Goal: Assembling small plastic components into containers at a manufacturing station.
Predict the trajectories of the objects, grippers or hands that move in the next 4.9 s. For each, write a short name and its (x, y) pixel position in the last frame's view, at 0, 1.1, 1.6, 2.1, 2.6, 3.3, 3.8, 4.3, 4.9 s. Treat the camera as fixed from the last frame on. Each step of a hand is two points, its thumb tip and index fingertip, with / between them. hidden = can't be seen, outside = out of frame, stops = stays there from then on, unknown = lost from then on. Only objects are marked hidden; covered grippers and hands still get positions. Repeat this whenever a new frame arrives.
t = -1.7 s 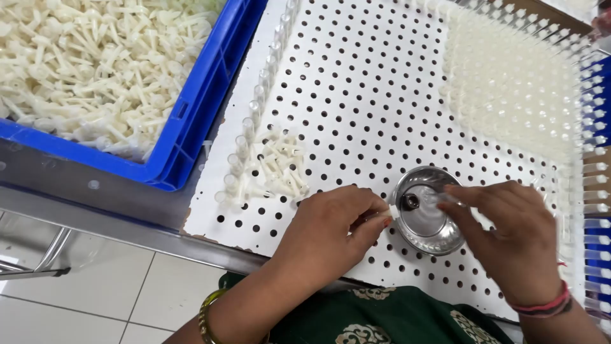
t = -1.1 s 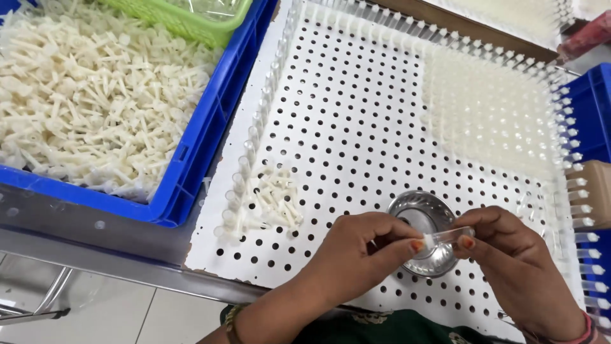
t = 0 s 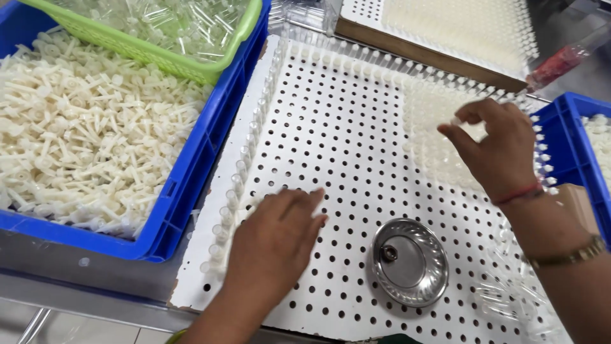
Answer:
clear plastic tube: hidden hidden (478, 253) (404, 239) (390, 247) (433, 261) (415, 246) (411, 75) hidden
white plastic applicator cap: hidden hidden (331, 241) (359, 272) (352, 269) (411, 268) (405, 251) hidden hidden
left hand: (321, 221)/(319, 196) (280, 196)/(282, 199) (332, 236)/(329, 227) (359, 279)/(357, 262) (349, 277)/(344, 268) (405, 276)/(405, 270) (388, 272)/(399, 252) (355, 240)/(355, 211) unknown
right hand: (441, 129)/(462, 126) (487, 289)/(487, 276) (483, 268)/(477, 249) (414, 248)/(407, 234) (403, 257)/(398, 240) (446, 267)/(434, 251) (434, 248)/(417, 242) (404, 77)/(417, 74) (551, 186)/(564, 185)

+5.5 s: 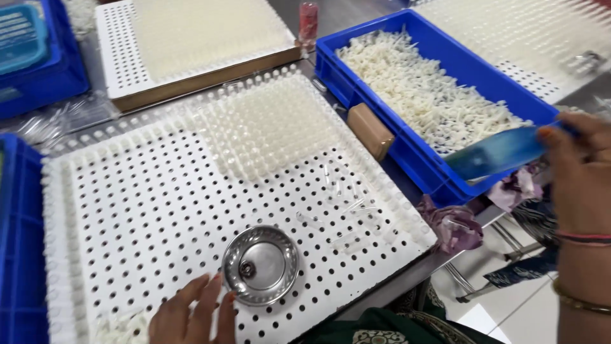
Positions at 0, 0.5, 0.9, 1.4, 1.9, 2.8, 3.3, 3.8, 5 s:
blue plastic bottle: (506, 151) (298, 246) outside outside outside outside outside outside (356, 263)
left hand: (229, 295)/(218, 280) (299, 293)/(246, 225) outside/(211, 333) outside outside outside outside outside (353, 316)/(312, 241)

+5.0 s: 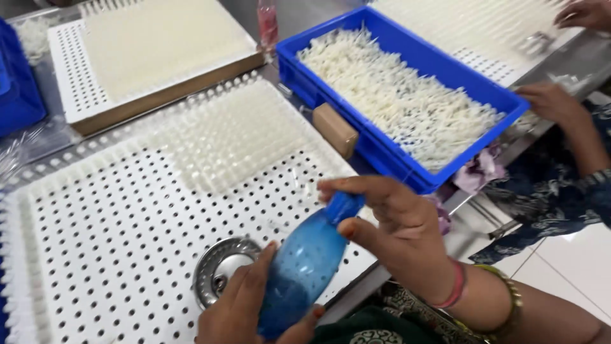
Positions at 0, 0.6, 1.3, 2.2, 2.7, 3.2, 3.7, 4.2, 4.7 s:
blue plastic bottle: (305, 263) (456, 122) (451, 150) stops
purple cloth: (439, 214) (439, 214) (439, 214) (432, 211) (430, 207) (424, 202) (417, 201) (415, 201) (427, 200)
left hand: (313, 313)/(272, 242) (246, 293)/(235, 267) (180, 341)/(177, 327) (446, 302)/(444, 291) (451, 268)/(445, 245) (465, 231)/(463, 219) (458, 240)/(458, 235) (453, 235)/(454, 237) (471, 241)/(468, 234)
right hand: (348, 223)/(343, 186) (488, 116)/(508, 102) (467, 226)/(465, 208) (451, 210)/(454, 202) (468, 210)/(461, 207) (481, 215)/(468, 201) (470, 239)/(457, 205) (507, 202)/(498, 191) (483, 218)/(467, 210)

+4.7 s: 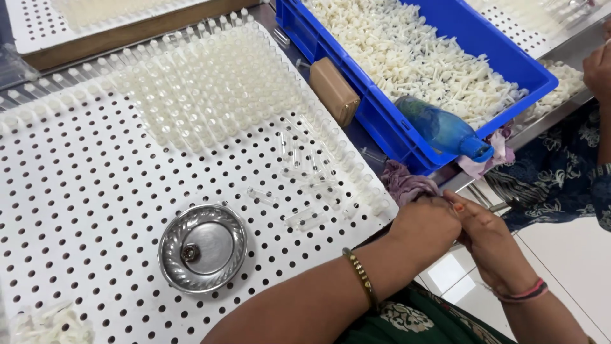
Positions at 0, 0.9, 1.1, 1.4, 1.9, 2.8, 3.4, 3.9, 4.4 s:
purple cloth: (408, 183) (395, 185) (407, 184) (400, 182) (400, 183) (406, 184) hidden hidden hidden
left hand: (444, 227)/(441, 220) (428, 216)/(428, 217) (437, 212)/(438, 204) (436, 217)/(437, 207) (436, 223)/(437, 215) (451, 233)/(452, 227) (277, 316)/(289, 289) outside (45, 332)/(47, 335)
right hand: (459, 205)/(442, 195) (493, 201)/(483, 184) (475, 205)/(460, 189) (449, 216)/(443, 196) (446, 224)/(443, 193) (460, 235)/(462, 202) (364, 204)/(370, 198) unknown

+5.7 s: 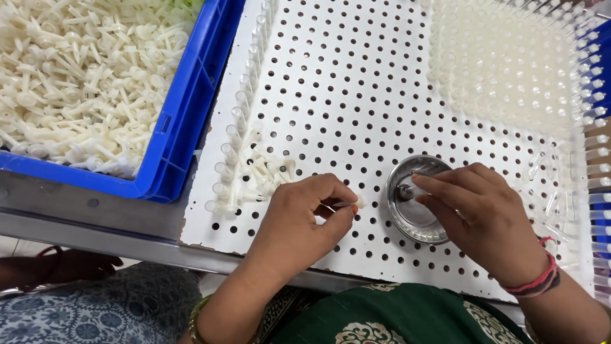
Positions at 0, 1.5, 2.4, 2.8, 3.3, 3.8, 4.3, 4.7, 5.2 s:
clear plastic tube: (412, 189) (457, 208) hidden hidden hidden hidden hidden hidden hidden
white plastic applicator cap: (356, 204) (449, 211) hidden hidden hidden hidden hidden hidden hidden
clear plastic tube: hidden hidden hidden hidden (479, 184) (439, 182) (420, 185) (468, 192) (478, 214)
white plastic applicator cap: hidden hidden hidden hidden hidden (345, 183) (348, 186) (415, 198) (457, 217)
left hand: (350, 209)/(351, 204) (439, 218)/(443, 205) (324, 140)/(321, 106) (291, 135)/(293, 116) (291, 159)/(286, 162) (350, 195)/(347, 179) (348, 189)/(347, 168) (400, 205)/(401, 196) (446, 225)/(442, 220)
right hand: (429, 203)/(426, 177) (485, 211)/(463, 201) (474, 96)/(494, 94) (494, 190)/(506, 169) (496, 192)/(503, 176) (447, 193)/(447, 175) (429, 197)/(436, 182) (488, 200)/(473, 183) (488, 222)/(475, 203)

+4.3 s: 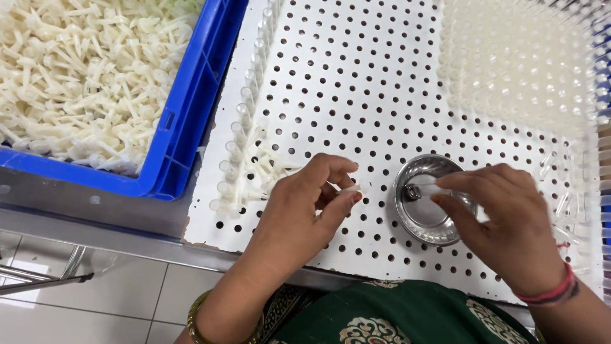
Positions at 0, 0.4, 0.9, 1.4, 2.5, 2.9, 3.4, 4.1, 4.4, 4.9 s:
clear plastic tube: (427, 189) (475, 196) (485, 218) (454, 192) hidden hidden hidden hidden hidden hidden
white plastic applicator cap: (354, 190) (422, 203) (466, 224) (448, 196) hidden hidden hidden hidden hidden hidden
clear plastic tube: hidden hidden hidden hidden hidden (535, 248) (453, 195) (425, 187) (468, 213) (454, 204)
white plastic applicator cap: hidden hidden hidden hidden hidden (389, 222) (377, 218) (361, 212) (436, 222) (448, 208)
left hand: (354, 194)/(353, 172) (408, 210)/(408, 201) (454, 232)/(451, 226) (432, 210)/(440, 187) (288, 215)/(295, 211) (387, 236)/(387, 217) (332, 229)/(337, 221) (361, 218)/(353, 219) (421, 230)/(426, 223) (431, 229)/(444, 208)
right hand: (436, 201)/(443, 186) (496, 204)/(481, 187) (496, 227)/(482, 208) (479, 183)/(461, 172) (529, 257)/(532, 246) (536, 260)/(541, 253) (461, 208)/(472, 192) (437, 198)/(448, 184) (488, 213)/(477, 201) (481, 209)/(462, 200)

